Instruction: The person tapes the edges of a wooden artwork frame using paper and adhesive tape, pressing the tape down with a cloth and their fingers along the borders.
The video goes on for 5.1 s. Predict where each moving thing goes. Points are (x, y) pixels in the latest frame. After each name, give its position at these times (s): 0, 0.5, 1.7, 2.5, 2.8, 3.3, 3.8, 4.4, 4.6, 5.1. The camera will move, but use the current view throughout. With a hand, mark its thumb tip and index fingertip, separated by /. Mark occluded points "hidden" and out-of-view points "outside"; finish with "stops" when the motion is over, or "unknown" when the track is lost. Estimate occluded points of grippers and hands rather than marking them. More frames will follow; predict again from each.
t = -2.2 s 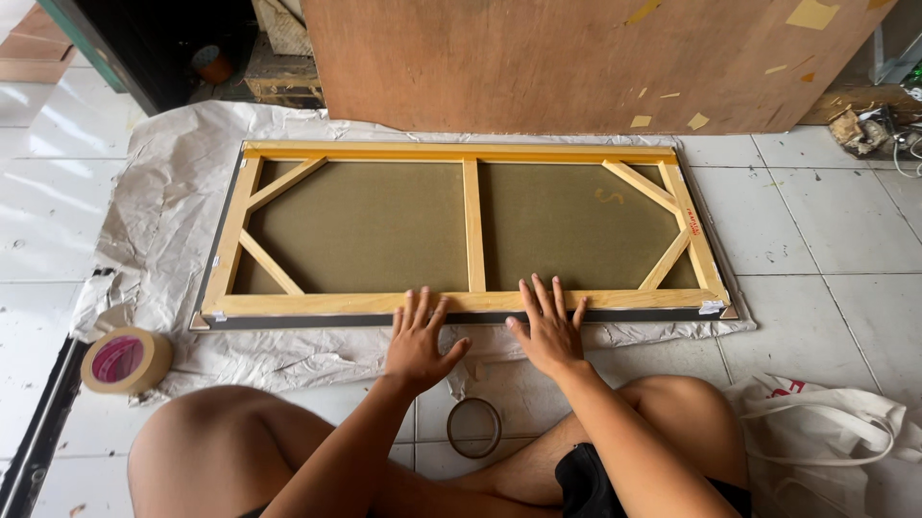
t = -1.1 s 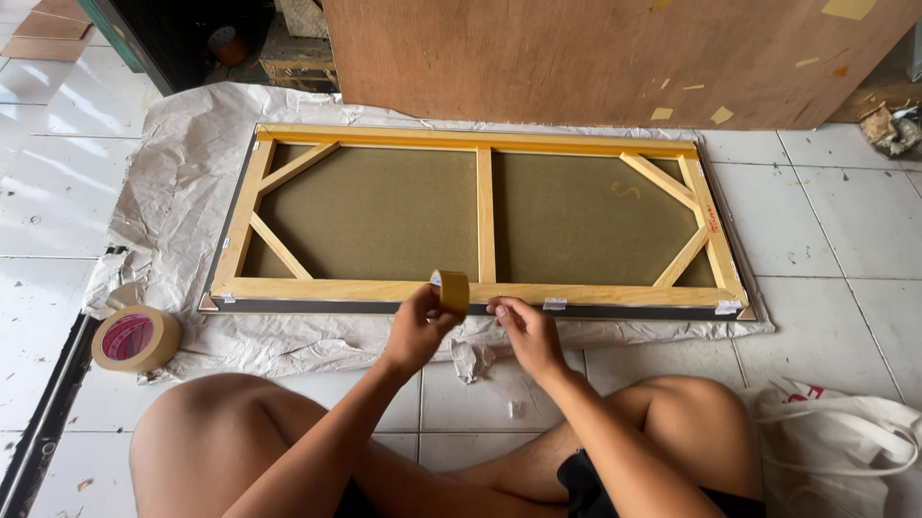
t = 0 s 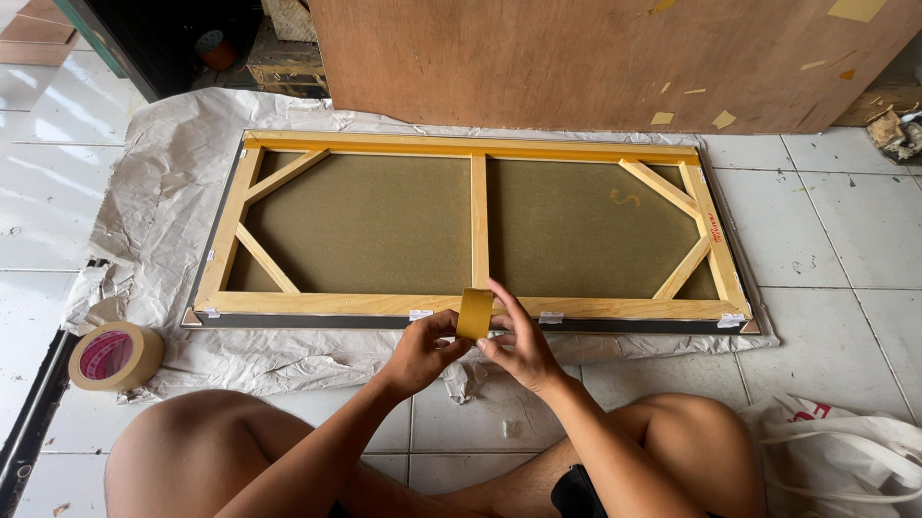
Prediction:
thin roll of brown adhesive tape: (474, 314) (465, 308) (457, 325) (456, 301) (455, 304) stops
left hand: (473, 344)/(473, 341) (466, 338)/(467, 332) (443, 307)/(443, 295) (461, 335)/(462, 318) (466, 336)/(463, 329) stops
right hand: (477, 343)/(489, 281) (479, 332)/(480, 316) (475, 336)/(471, 304) (476, 327)/(484, 320) (478, 329)/(490, 325) (475, 330)/(499, 336) (471, 328)/(492, 324) (473, 330)/(495, 330) (472, 328)/(484, 310) (478, 331)/(494, 325)

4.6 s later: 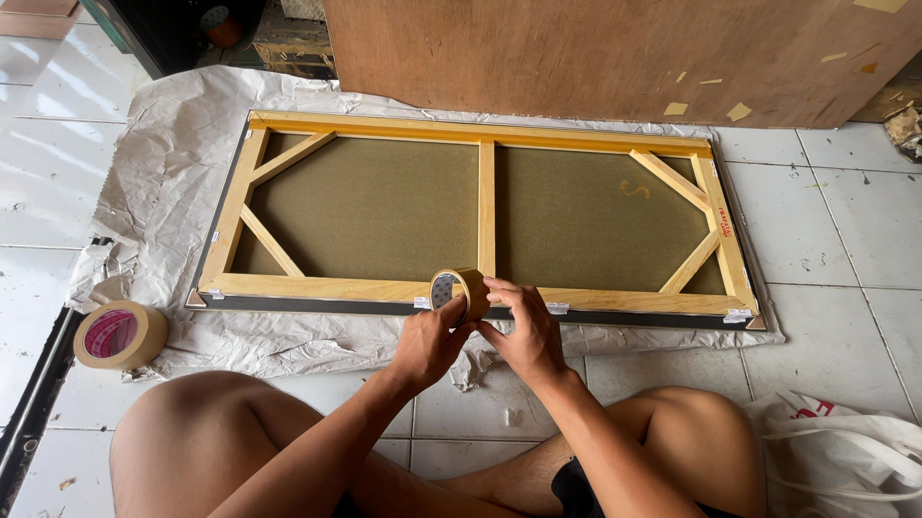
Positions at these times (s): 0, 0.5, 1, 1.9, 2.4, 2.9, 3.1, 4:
thin roll of brown adhesive tape: (460, 294) (461, 298) (462, 299) (462, 293) (591, 267) (608, 251) (581, 259) (614, 286)
left hand: (472, 325)/(465, 319) (469, 330)/(465, 323) (469, 331)/(466, 324) (474, 322)/(470, 323) (602, 292)/(596, 276) (613, 268)/(619, 243) (589, 278)/(582, 248) (631, 309)/(627, 278)
right hand: (476, 316)/(490, 299) (482, 320)/(500, 315) (491, 316)/(502, 313) (504, 299)/(497, 289) (624, 267)/(618, 267) (749, 263)/(745, 267) (779, 282)/(773, 289) (779, 297)/(780, 301)

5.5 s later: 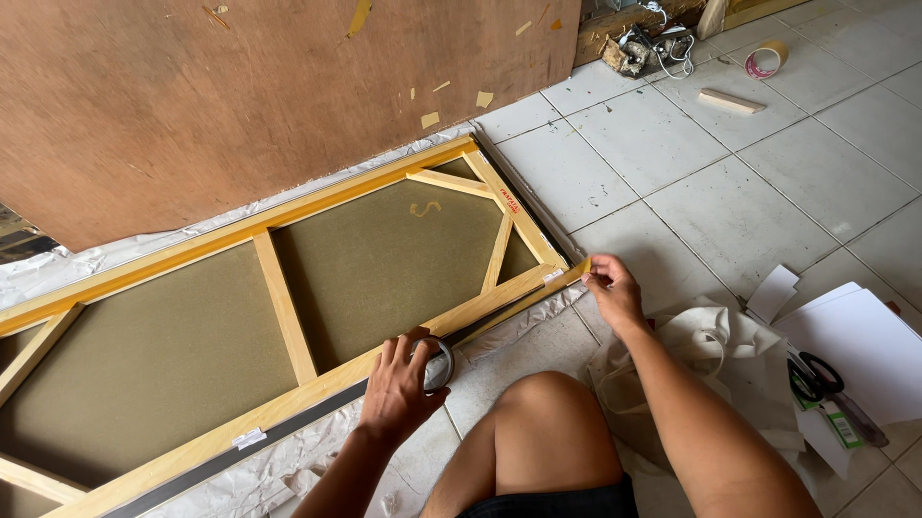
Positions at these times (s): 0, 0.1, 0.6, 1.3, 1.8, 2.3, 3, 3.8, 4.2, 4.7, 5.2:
thin roll of brown adhesive tape: (429, 364) (429, 363) (425, 357) (435, 363) (435, 361) (433, 359) (425, 351) (220, 433) (216, 450) (226, 452) (222, 453)
left hand: (439, 391)/(433, 353) (441, 391)/(433, 350) (439, 386)/(430, 335) (449, 389)/(439, 336) (450, 389)/(438, 334) (449, 387)/(435, 337) (428, 383)/(421, 370) (231, 468)/(222, 450) (238, 476)/(218, 479) (254, 481)/(233, 485) (255, 471)/(238, 477)
right hand: (583, 277)/(589, 257) (583, 277)/(598, 248) (575, 269)/(592, 242) (581, 269)/(597, 245) (571, 266)/(584, 237) (570, 275)/(565, 268) (562, 279)/(563, 267) (572, 279)/(574, 258) (406, 307)/(389, 292) (373, 380)/(352, 339) (378, 382)/(361, 341)

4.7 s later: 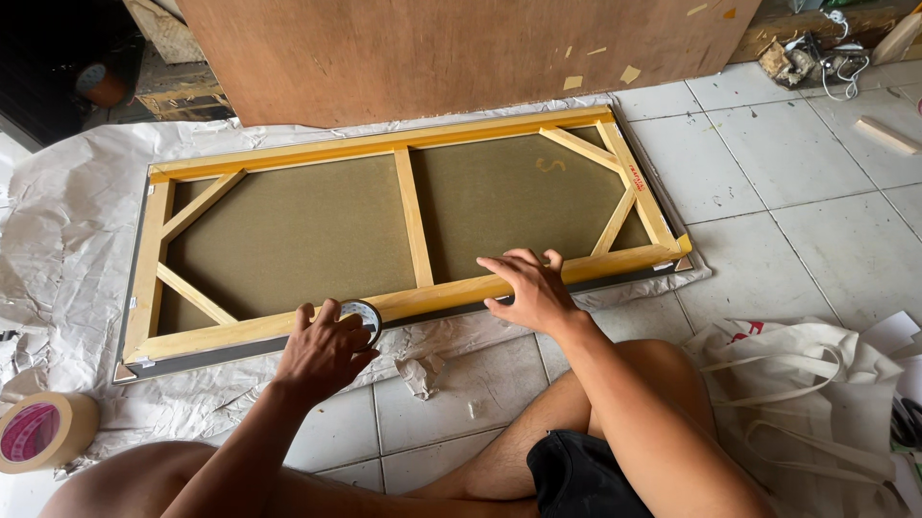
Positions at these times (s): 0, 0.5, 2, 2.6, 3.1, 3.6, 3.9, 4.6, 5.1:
thin roll of brown adhesive tape: (354, 325) (355, 324) (366, 333) (367, 332) (368, 332) (356, 341) (229, 338) (90, 369) (62, 365)
left hand: (372, 356)/(355, 354) (377, 347)/(363, 347) (393, 344)/(378, 354) (392, 345)/(377, 356) (392, 346)/(380, 355) (377, 373)/(354, 356) (222, 386)/(239, 353) (90, 416)/(91, 389) (70, 402)/(67, 391)
right hand: (489, 302)/(480, 262) (491, 305)/(483, 266) (491, 297)/(484, 268) (516, 294)/(494, 268) (509, 298)/(490, 276) (477, 302)/(473, 284) (477, 299)/(473, 279) (168, 355)/(176, 333) (121, 360)/(164, 334)

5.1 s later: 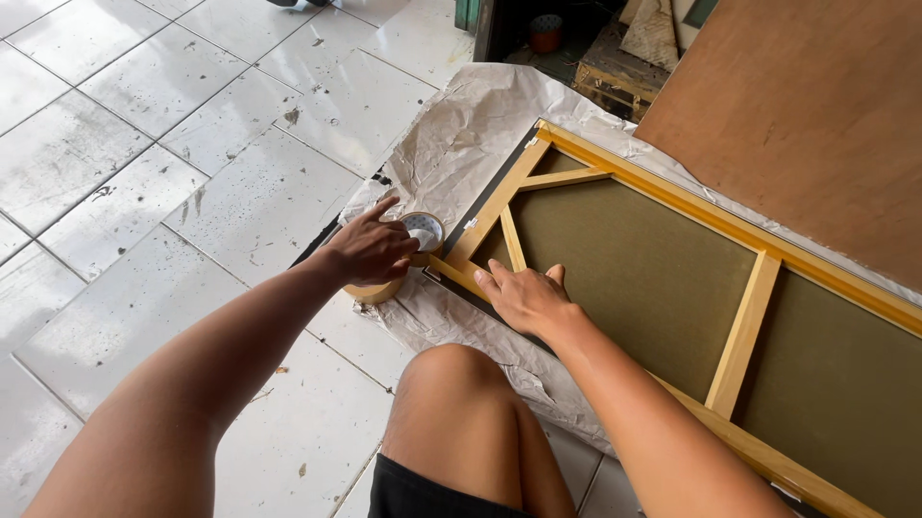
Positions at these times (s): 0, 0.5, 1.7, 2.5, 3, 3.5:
left hand: (405, 264)/(407, 255) (410, 262)/(405, 258) (419, 254)/(418, 255) (505, 303)/(506, 282) (689, 496)/(724, 476) outside/(693, 495)
right hand: (475, 274)/(491, 267) (477, 273)/(490, 268) (437, 263)/(455, 247) (634, 368)/(637, 344) (750, 517)/(745, 503) outside/(726, 513)

